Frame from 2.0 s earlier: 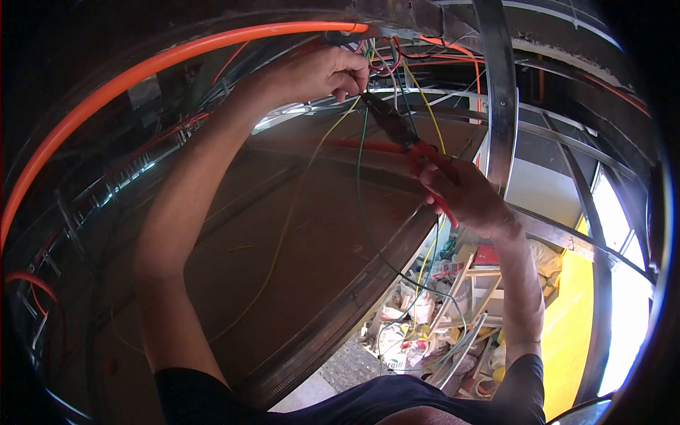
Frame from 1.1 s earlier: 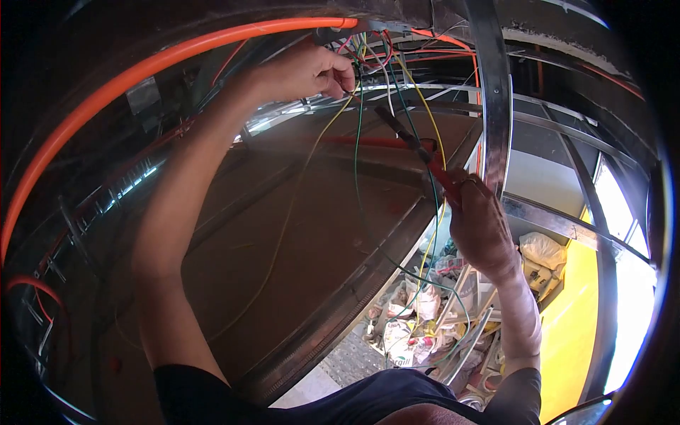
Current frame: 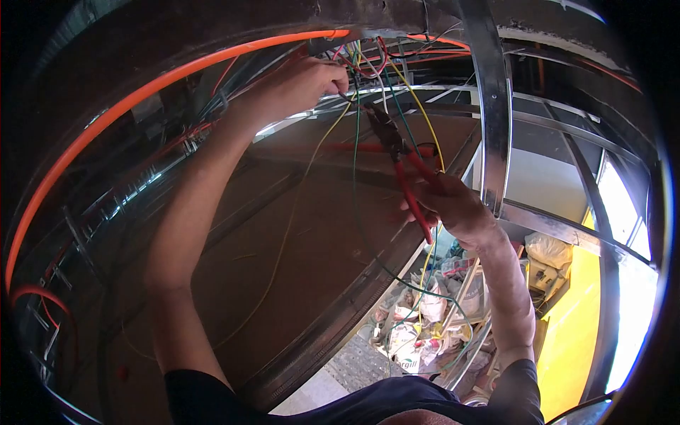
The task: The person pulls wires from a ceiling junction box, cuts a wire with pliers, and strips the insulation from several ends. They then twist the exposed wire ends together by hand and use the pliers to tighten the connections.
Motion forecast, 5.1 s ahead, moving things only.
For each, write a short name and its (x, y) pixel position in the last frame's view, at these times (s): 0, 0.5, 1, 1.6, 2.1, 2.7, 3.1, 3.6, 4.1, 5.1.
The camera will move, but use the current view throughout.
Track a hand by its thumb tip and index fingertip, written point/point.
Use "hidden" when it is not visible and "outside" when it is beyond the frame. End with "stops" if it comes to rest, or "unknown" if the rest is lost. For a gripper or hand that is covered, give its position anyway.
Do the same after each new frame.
red-handled pliers: (402, 157) (405, 157) (408, 161) (429, 156) (437, 159) (438, 169) (447, 161) (435, 160) (431, 155) (431, 168)
bunch of coloured electrical wires: (352, 82) (359, 81) (360, 82) (370, 77) (389, 69) (387, 66) (390, 70) (384, 83) stops
left hand: (329, 84)/(338, 85) (346, 83)/(352, 88) (342, 88)/(347, 92) (361, 82)/(367, 82) (404, 72)/(406, 60) (384, 76)/(396, 49) (408, 70)/(413, 68) (383, 88)/(388, 89) stops
right hand: (414, 188)/(404, 178) (417, 188)/(409, 194) (424, 190)/(409, 182) (439, 191)/(423, 182) (450, 193)/(433, 183) (448, 202)/(432, 189) (458, 196)/(440, 187) (450, 189)/(431, 183) (448, 179)/(431, 177) (442, 196)/(432, 185)

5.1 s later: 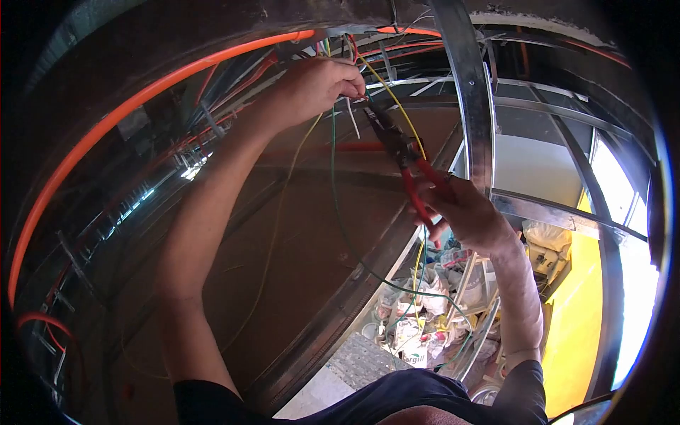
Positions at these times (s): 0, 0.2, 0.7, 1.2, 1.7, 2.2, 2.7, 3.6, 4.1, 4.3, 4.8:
red-handled pliers: (411, 165) (410, 186) (379, 216) (363, 221) stops
bunch of coloured electrical wires: (353, 85) (351, 82) (342, 79) (339, 80) (342, 70) (343, 72) (342, 67) (345, 70) (341, 69) (337, 69) (337, 74)
left hand: (349, 88)/(358, 90) (345, 88)/(360, 89) (334, 99)/(339, 85) (326, 102)/(334, 88) (328, 87)/(329, 80) (340, 73)/(340, 69) (336, 56)/(333, 64) (335, 56)/(336, 63) (327, 62)/(335, 56) (324, 61)/(333, 58) (324, 65)/(332, 67)
right hand: (424, 192)/(414, 181) (422, 196)/(420, 187) (387, 212)/(391, 207) (361, 170)/(362, 151) (374, 71)/(374, 64) (349, 71)/(344, 65) (349, 68)/(340, 61) (363, 70)/(356, 69) (345, 69)/(344, 65) (342, 63)/(339, 60) (354, 73)/(358, 71)

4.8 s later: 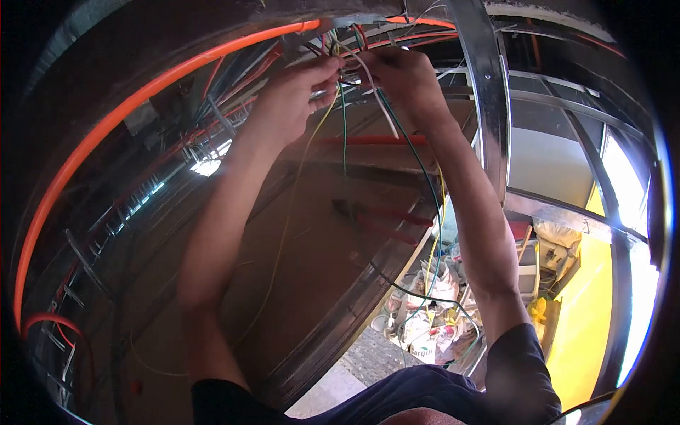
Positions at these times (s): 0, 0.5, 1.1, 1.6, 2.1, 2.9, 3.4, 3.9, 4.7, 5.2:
left hand: (332, 58)/(340, 59) (338, 72)/(346, 71) (334, 76)/(338, 71) (333, 77)/(334, 68) (335, 76)/(334, 65) (334, 78)/(334, 68) (332, 76)/(335, 68) (332, 74)/(333, 67) (340, 72)/(327, 60) (343, 81)/(344, 61)
right hand: (365, 65)/(368, 63) (361, 83)/(357, 80) (362, 88)/(352, 82) (367, 84)/(358, 81) (370, 83)/(359, 81) (371, 82)/(359, 79) (371, 88)/(361, 83) (373, 90)/(363, 84) (377, 82)/(367, 79) (368, 89)/(359, 81)

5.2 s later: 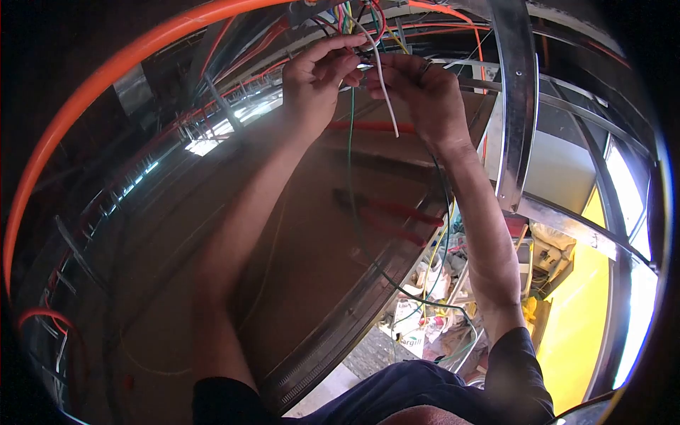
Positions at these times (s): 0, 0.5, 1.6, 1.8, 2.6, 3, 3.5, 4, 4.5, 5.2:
left hand: (357, 60)/(359, 38) (357, 58)/(356, 46) (355, 57)/(340, 34) (352, 60)/(334, 33) (355, 61)/(331, 39) (363, 60)/(347, 36) (365, 56)/(370, 44) (363, 57)/(370, 62) stops
right hand: (384, 71)/(374, 61) (388, 72)/(377, 61) (396, 65)/(382, 55) (396, 68)/(384, 59) (389, 78)/(380, 65) (390, 69)/(387, 62) (390, 69)/(386, 59) stops

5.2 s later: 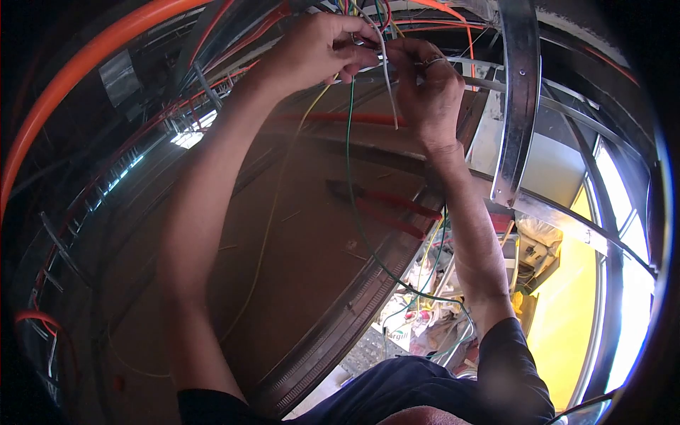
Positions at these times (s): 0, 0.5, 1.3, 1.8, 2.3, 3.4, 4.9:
red-handled pliers: (372, 203) (372, 203) (372, 203) (372, 203) (372, 203) (372, 203) (411, 179)
left hand: (370, 53)/(376, 53) (371, 51)/(380, 48) (365, 56)/(378, 43) (364, 54)/(378, 42) (355, 49)/(373, 40) (358, 53)/(372, 38) (371, 51)/(372, 45)
right hand: (397, 56)/(394, 48) (399, 56)/(395, 48) (395, 55)/(383, 65) (393, 60)/(380, 68) (387, 61)/(371, 63) (394, 57)/(399, 56) (418, 236)/(407, 210)

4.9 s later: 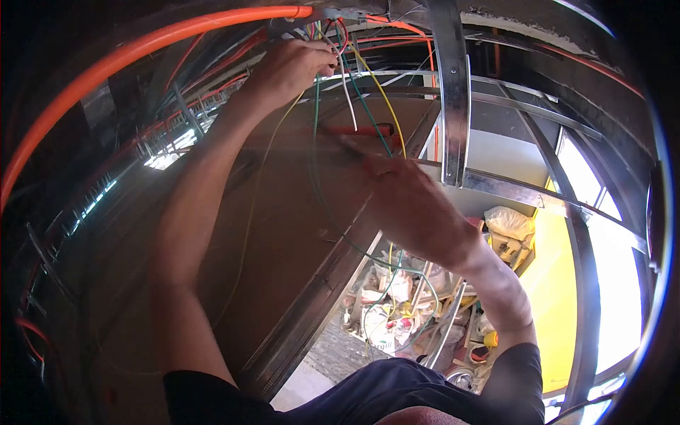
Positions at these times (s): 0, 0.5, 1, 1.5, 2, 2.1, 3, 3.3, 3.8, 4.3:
red-handled pliers: (369, 166) (418, 112) (431, 95) (422, 88) (415, 90) (416, 91) (390, 119) (381, 135) (372, 125) (375, 126)
left hand: (331, 67)/(332, 62) (329, 68)/(332, 62) (328, 70)/(336, 63) (326, 68)/(333, 61) (326, 67)/(333, 59) (328, 67)/(333, 58) (327, 72)/(334, 63) (330, 68)/(335, 64) (320, 71)/(334, 61) (377, 139)/(408, 121)
right hand: (378, 207)/(366, 188) (450, 142)/(428, 107) (454, 117)/(427, 64) (434, 112)/(410, 64) (426, 111)/(407, 69) (429, 112)/(403, 70) (391, 128)/(389, 128) (372, 145)/(369, 146) (372, 142)/(360, 144) (370, 154)/(369, 157)

